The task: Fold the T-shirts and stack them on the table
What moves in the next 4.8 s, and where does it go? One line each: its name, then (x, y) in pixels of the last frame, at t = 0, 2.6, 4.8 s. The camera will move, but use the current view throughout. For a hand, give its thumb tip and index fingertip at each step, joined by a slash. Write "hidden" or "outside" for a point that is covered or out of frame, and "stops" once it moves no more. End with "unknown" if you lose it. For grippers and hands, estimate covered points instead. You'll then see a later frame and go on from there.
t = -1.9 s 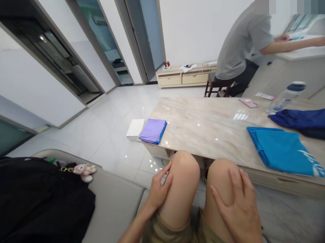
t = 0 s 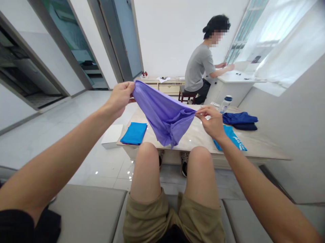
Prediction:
purple T-shirt: (165, 117) (204, 108) (176, 110)
left hand: (139, 82)/(137, 91) (213, 124)/(203, 118) (146, 65)/(136, 69)

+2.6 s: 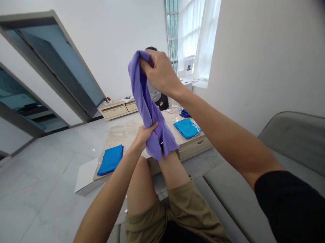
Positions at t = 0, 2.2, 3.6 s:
purple T-shirt: (151, 113) (132, 122) (132, 114)
left hand: (159, 122)/(154, 121) (92, 99)/(85, 103) (39, 66)/(39, 86)

